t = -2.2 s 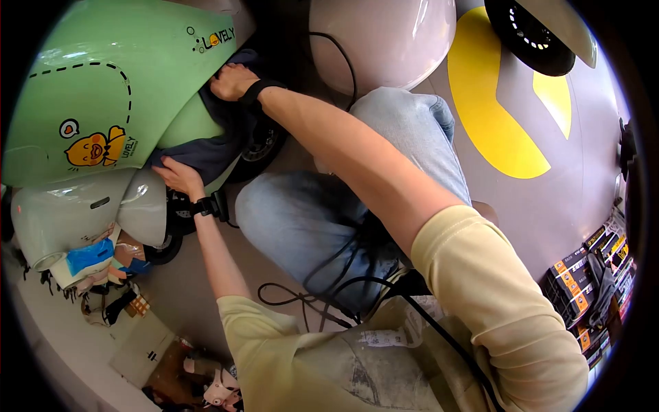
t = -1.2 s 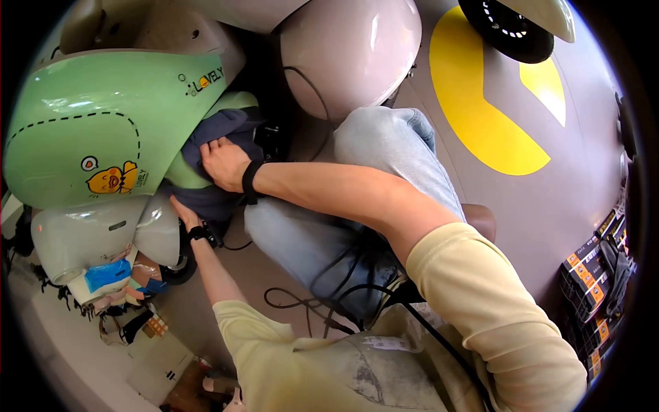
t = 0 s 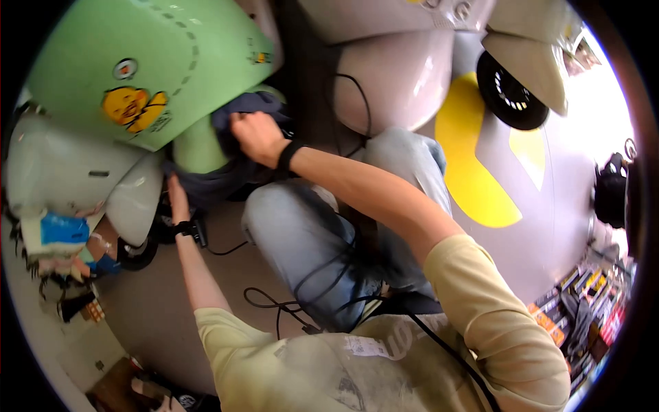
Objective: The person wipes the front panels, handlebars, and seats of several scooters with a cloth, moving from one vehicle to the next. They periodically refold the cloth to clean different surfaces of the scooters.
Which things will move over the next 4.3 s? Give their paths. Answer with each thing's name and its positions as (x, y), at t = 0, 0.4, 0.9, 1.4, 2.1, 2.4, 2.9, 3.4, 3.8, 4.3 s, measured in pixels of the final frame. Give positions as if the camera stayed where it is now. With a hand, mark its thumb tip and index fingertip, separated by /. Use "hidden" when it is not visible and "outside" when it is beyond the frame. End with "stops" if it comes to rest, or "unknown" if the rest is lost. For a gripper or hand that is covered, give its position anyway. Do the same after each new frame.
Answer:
dark blue-gray cleaning cloth: (229, 170) (190, 190) (133, 74) (145, 48) (184, 116) (193, 121) (121, 122) (204, 43) (167, 2) hidden
left hand: (174, 172)/(172, 171) (134, 193)/(129, 192) unknown
right hand: (245, 134)/(242, 125) (237, 167)/(228, 162) (209, 105)/(184, 92) (210, 90)/(186, 77) (201, 89)/(181, 77) (201, 92)/(181, 78) (202, 94)/(182, 79) (212, 93)/(193, 79) (215, 33)/(182, 14) unknown

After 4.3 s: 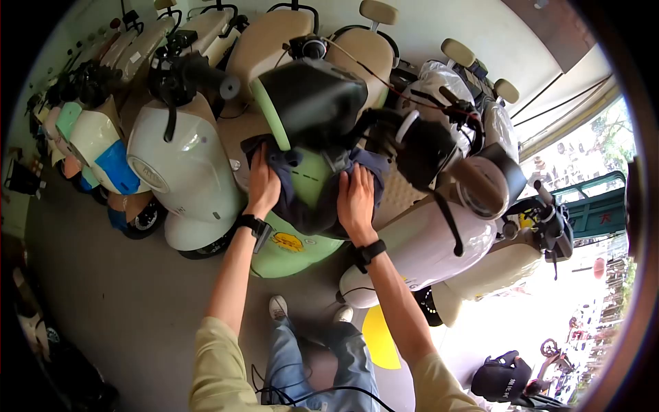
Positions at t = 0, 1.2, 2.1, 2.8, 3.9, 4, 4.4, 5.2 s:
dark blue-gray cleaning cloth: (314, 218) (294, 221) (298, 206) (304, 198) (329, 127) (351, 124) (362, 122) (339, 89)
left hand: (274, 155)/(265, 140) (252, 175)/(252, 165) (252, 173)/(254, 170) (275, 191)/(267, 182) (321, 32)/(325, 22) (326, 52)/(333, 46) (341, 99)/(359, 72) (330, 68)/(317, 48)
right hand: (345, 177)/(354, 166) (348, 187)/(359, 177) (333, 173)/(356, 161) (340, 178)/(351, 165) (466, 156)/(483, 149) (438, 109)/(447, 104) (428, 93)/(437, 103) (407, 60)/(417, 50)

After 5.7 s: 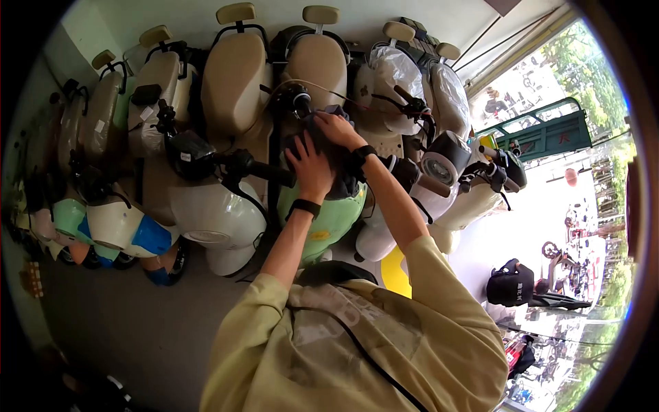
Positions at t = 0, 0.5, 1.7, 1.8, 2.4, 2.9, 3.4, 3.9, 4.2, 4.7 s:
dark blue-gray cleaning cloth: (338, 160) (327, 120) (325, 78) (347, 60) (409, 84) (303, 139) (347, 74) (280, 98) (266, 99) (264, 95)
left hand: (330, 164)/(319, 147) (333, 153)/(319, 133) (332, 149)/(324, 133) (332, 147)/(325, 132) (350, 175)/(348, 162) (299, 171)/(282, 127) (214, 170)/(196, 150) (108, 294)/(53, 305) (92, 237)/(50, 265) (221, 138)/(216, 121)
right hand: (317, 118)/(315, 113) (305, 81)/(309, 74) (328, 31)/(325, 32) (365, 6)/(356, 6) (495, 10)/(498, 4) (322, 144)/(327, 82) (351, 60)/(333, 34) (292, 92)/(273, 87) (289, 92)/(271, 82) (282, 96)/(271, 82)

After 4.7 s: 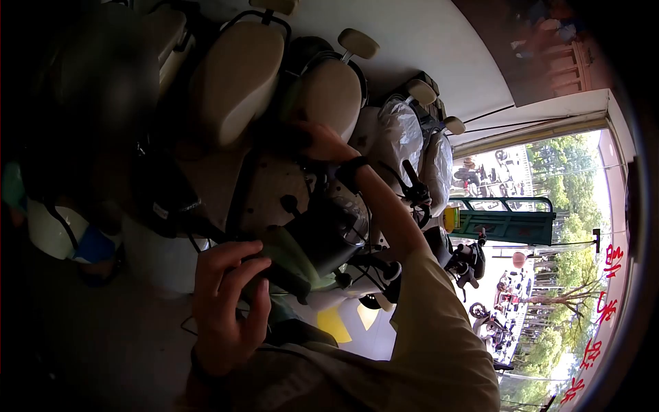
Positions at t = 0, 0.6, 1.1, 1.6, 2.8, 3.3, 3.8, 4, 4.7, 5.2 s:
dark blue-gray cleaning cloth: (280, 139) (315, 141) (324, 165) (334, 166) (476, 114) (472, 276) outside outside outside (213, 406)
left hand: (263, 286)/(261, 260) (300, 285)/(306, 268) (299, 293)/(304, 276) (304, 303)/(311, 287) (254, 352)/(258, 343) (246, 376)/(250, 370) outside/(313, 409) outside/(300, 405) outside outside/(142, 411)
right hand: (303, 150)/(295, 124) (324, 144)/(325, 130) (336, 164)/(330, 147) (351, 164)/(345, 143) (501, 123)/(525, 112) (503, 296)/(533, 280) outside outside (277, 389)/(281, 381) (288, 389)/(290, 380)

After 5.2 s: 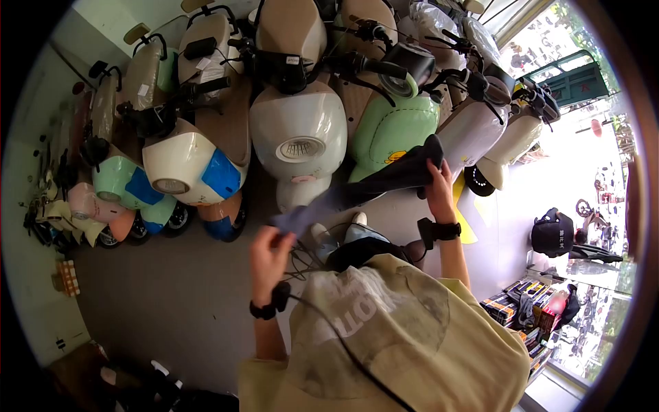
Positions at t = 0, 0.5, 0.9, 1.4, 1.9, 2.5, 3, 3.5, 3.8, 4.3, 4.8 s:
dark blue-gray cleaning cloth: (366, 188) (309, 220) (315, 203) (275, 186) (291, 182) (223, 164) (242, 45) (280, 23) (298, 36) (296, 51) (292, 56)
left hand: (291, 235)/(284, 236) (239, 221)/(248, 217) (229, 210)/(217, 198) (120, 237)/(123, 213) (263, 158)/(276, 149) (215, 160)/(218, 142) (175, 4)/outside outside (264, 8)/(257, 1) (268, 48)/(268, 42) (283, 49)/(275, 39)
right hand: (429, 161)/(427, 155) (374, 188)/(370, 175) (384, 173)/(380, 165) (412, 159)/(408, 157) (320, 197)/(305, 146) (294, 121)/(285, 108) outside outside outside (342, 22)/(340, 18) (344, 71)/(343, 61)

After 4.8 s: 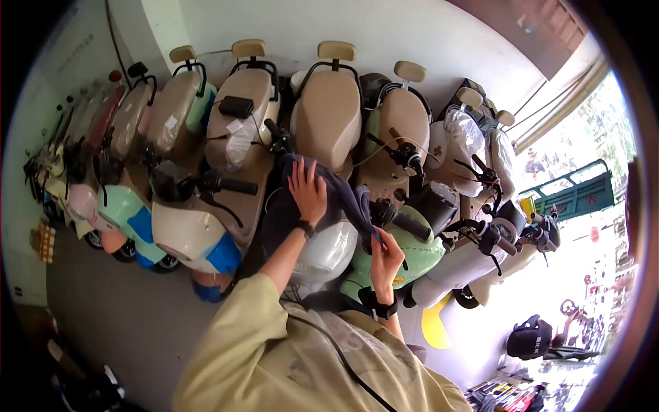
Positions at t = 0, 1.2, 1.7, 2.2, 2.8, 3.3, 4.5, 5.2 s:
dark blue-gray cleaning cloth: (327, 198) (322, 193) (325, 193) (327, 195) (322, 196) (418, 209) (384, 228) (386, 230)
left hand: (320, 177)/(315, 162) (287, 181)/(284, 182) (301, 188)/(289, 185) (291, 189)/(285, 188) (281, 189)/(280, 187) (342, 203)/(342, 200) (399, 202)/(394, 200) (397, 197)/(394, 197)
right hand: (373, 239)/(375, 227) (351, 246)/(348, 233) (355, 245)/(353, 233) (364, 251)/(363, 240) (362, 242)/(359, 227) (525, 210)/(525, 189) (405, 207)/(409, 210) (399, 202)/(406, 209)

